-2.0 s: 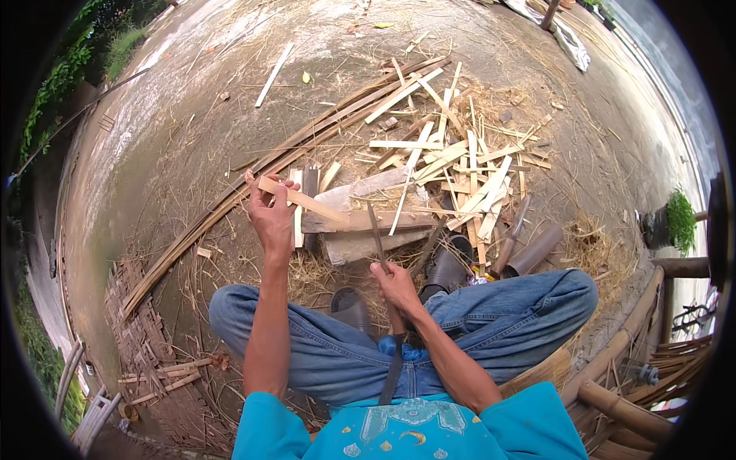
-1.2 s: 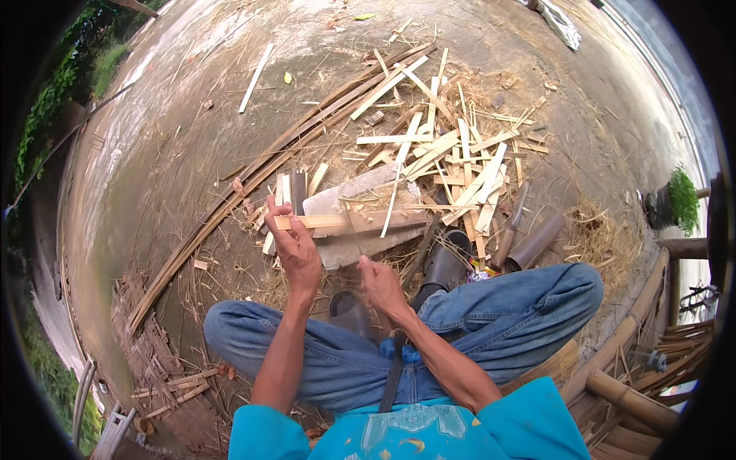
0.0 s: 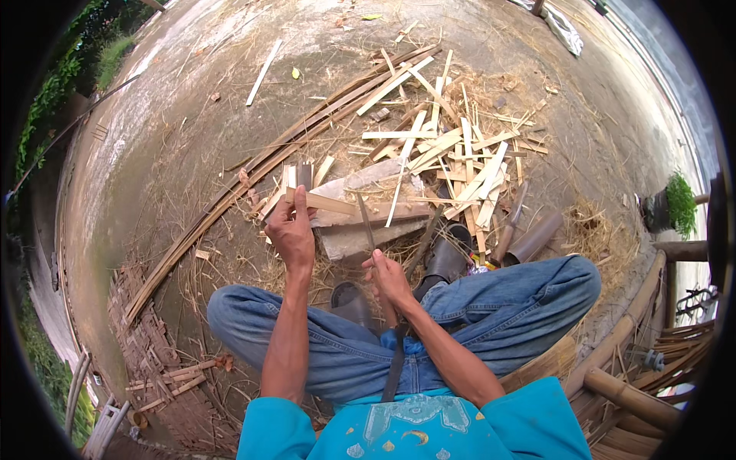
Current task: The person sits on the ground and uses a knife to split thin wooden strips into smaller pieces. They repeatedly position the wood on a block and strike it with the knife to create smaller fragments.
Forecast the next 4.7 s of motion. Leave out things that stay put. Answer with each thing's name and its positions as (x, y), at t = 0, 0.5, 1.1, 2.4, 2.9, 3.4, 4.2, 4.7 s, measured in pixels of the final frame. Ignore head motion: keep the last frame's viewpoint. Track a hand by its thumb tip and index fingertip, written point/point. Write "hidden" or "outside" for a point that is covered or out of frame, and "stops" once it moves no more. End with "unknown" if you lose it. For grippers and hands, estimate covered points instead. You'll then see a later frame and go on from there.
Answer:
long-bladed knife: (373, 244) (332, 245) (364, 239) (447, 175) (463, 177) (365, 241) (352, 247) (358, 247)
flat bamboo strip: (321, 202) (320, 209) (323, 206) (368, 185) (360, 186) (322, 230) stops
left hand: (297, 189)/(306, 195) (297, 197)/(313, 228) (308, 195)/(315, 222) (355, 206)/(362, 221) (355, 208)/(356, 226) (319, 238)/(311, 227) (318, 240)/(310, 238) (318, 239)/(307, 238)
right hand: (377, 250)/(365, 267) (341, 256)/(337, 264) (362, 246)/(355, 263) (439, 185)/(443, 194) (463, 181)/(455, 195) (374, 253)/(381, 264) (361, 266)/(369, 277) (367, 263)/(375, 273)

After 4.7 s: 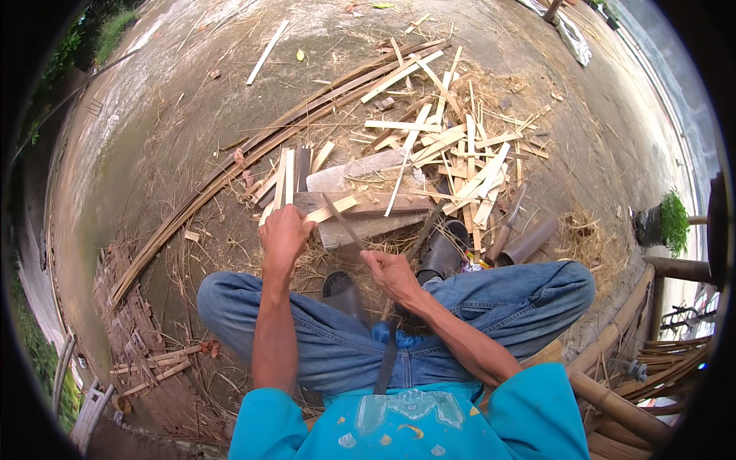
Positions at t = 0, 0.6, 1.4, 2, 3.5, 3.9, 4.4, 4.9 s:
long-bladed knife: (354, 238) (365, 236) (361, 237) (375, 231) (344, 231) (352, 231) (363, 232) (425, 195)
flat bamboo strip: (317, 216) (319, 219) (317, 217) (293, 164) (318, 200) (318, 198) (317, 197) hidden
left hand: (314, 227)/(303, 225) (315, 226)/(303, 225) (317, 227)/(307, 218) (309, 184)/(296, 171) (292, 190)/(298, 212) (292, 193)/(299, 211) (292, 188)/(297, 207) (145, 189)/(154, 184)
right hand: (363, 254)/(370, 265) (373, 247)/(380, 266) (374, 250)/(384, 266) (382, 244)/(375, 259) (345, 247)/(335, 257) (355, 248)/(350, 260) (367, 243)/(364, 258) (410, 211)/(410, 210)

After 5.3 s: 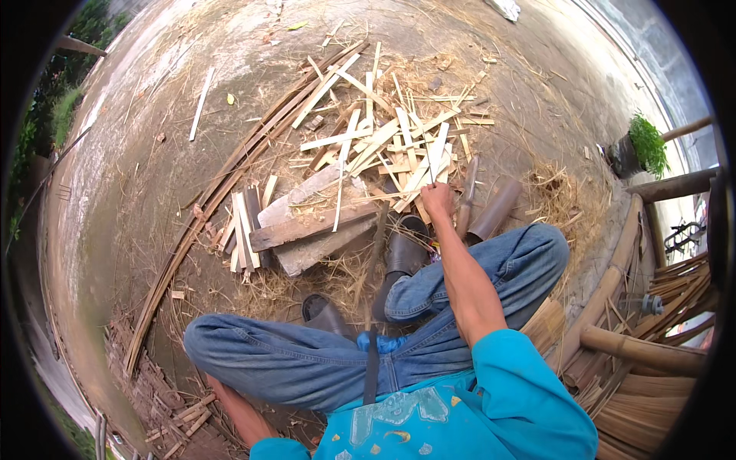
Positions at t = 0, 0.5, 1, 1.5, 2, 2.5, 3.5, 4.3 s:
long-bladed knife: (432, 178) (422, 179) (383, 142) (320, 222) (316, 256) (290, 271) (321, 251) (311, 250)
flat bamboo strip: (438, 149) (435, 150) (349, 125) (257, 223) (261, 235) (263, 244) (262, 235) (259, 235)
left hand: (207, 330)/(208, 333) (170, 249)/(169, 241) (246, 214)/(248, 206) (231, 220)/(232, 217) (231, 230)/(241, 243) (234, 241)/(250, 256) (239, 227)/(248, 221) (241, 227)/(259, 242)
right hand: (424, 186)/(429, 191) (412, 187)/(424, 191) (371, 163)/(369, 158) (317, 246)/(322, 232) (318, 269)/(322, 276) (301, 286)/(308, 297) (330, 263)/(331, 289) (318, 264)/(321, 287)

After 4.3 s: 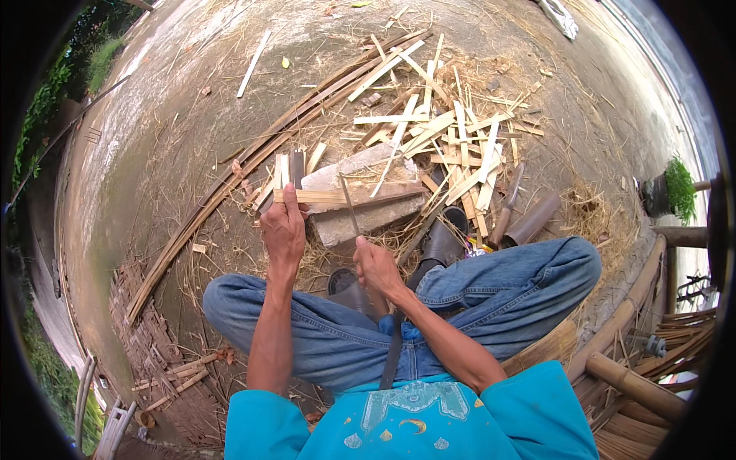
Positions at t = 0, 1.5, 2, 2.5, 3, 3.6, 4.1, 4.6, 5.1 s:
long-bladed knife: (354, 223) (345, 235) (345, 233) (350, 235) (352, 233) (361, 226) (413, 188) (392, 183) (394, 178)
flat bamboo strip: (309, 197) (311, 202) (307, 201) (309, 201) (308, 199) (308, 182) (364, 144) (385, 158) (382, 163)
left hand: (291, 185)/(303, 205) (285, 192)/(303, 220) (278, 191)/(301, 217) (284, 193)/(303, 220) (286, 191)/(305, 218) (322, 184)/(319, 180) (354, 173)/(369, 177) (367, 189)/(378, 192) (360, 196)/(376, 207)
right hand: (359, 237)/(356, 262) (349, 247)/(352, 268) (350, 249)/(357, 267) (358, 244)/(363, 264) (362, 243)/(368, 264) (366, 241)/(366, 265) (401, 202)/(405, 202) (402, 201)/(416, 196) (405, 196)/(410, 196)

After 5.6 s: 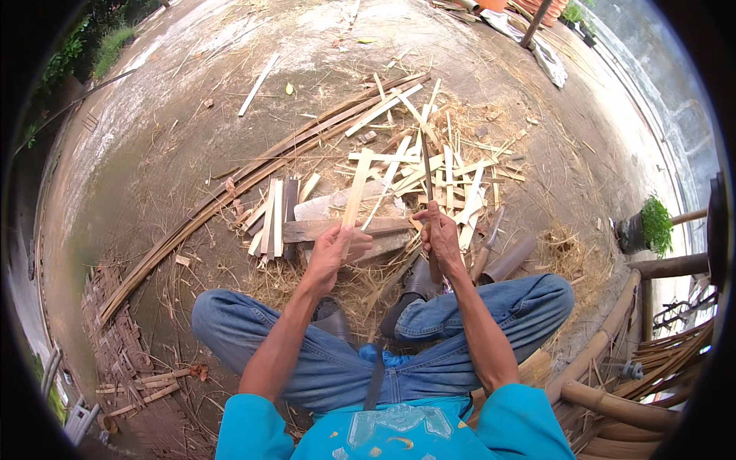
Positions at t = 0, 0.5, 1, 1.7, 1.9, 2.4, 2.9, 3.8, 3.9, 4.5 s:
long-bladed knife: (430, 191) (379, 230) (360, 252) (338, 253) (324, 261) (340, 261) (362, 256) (471, 212) (472, 212) (479, 209)
flat bamboo strip: (357, 193) (320, 220) (312, 215) (310, 228) (310, 229) (309, 227) (306, 221) hidden hidden hidden
left hand: (348, 226)/(359, 226) (292, 196)/(302, 192) (285, 201)/(289, 195) (277, 220)/(294, 248) (279, 219)/(295, 246) (280, 216)/(296, 238) (275, 202)/(284, 215) (192, 276)/(189, 271) (190, 264)/(187, 259) (309, 258)/(306, 247)
right hand: (431, 204)/(413, 222) (367, 252)/(368, 255) (354, 273)/(362, 264) (336, 272)/(339, 273) (333, 277)/(338, 280) (348, 277)/(354, 281) (358, 269)/(356, 284) (443, 214)/(447, 220) (455, 215)/(461, 222) (463, 213)/(465, 219)

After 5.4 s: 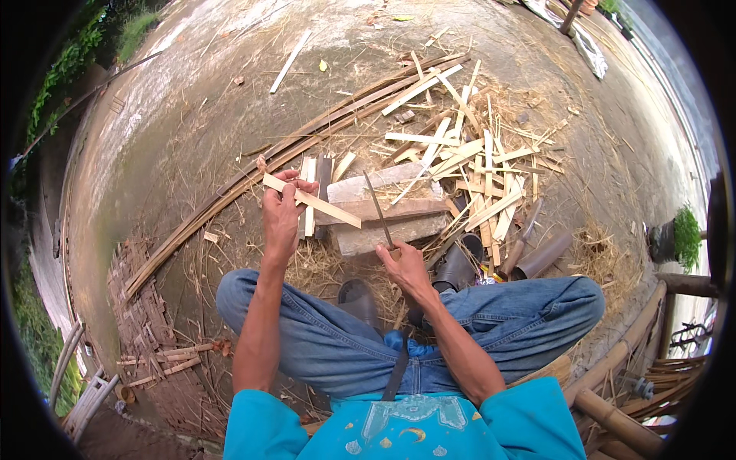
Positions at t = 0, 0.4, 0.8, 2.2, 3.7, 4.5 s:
long-bladed knife: (385, 229) (389, 232) (388, 236) (375, 239) (355, 248) (373, 243)
flat bamboo strip: (312, 201) (328, 205) (329, 201) (331, 199) (343, 214) (339, 211)
left hand: (294, 182)/(297, 174) (289, 183)/(305, 182) (294, 184)/(308, 182) (312, 184)/(317, 187) (315, 200)/(325, 231) (317, 196)/(329, 229)
right hand: (377, 250)/(385, 253) (381, 252)/(391, 252) (381, 249)/(384, 259) (379, 255)/(375, 270) (363, 262)/(368, 277) (371, 259)/(378, 276)

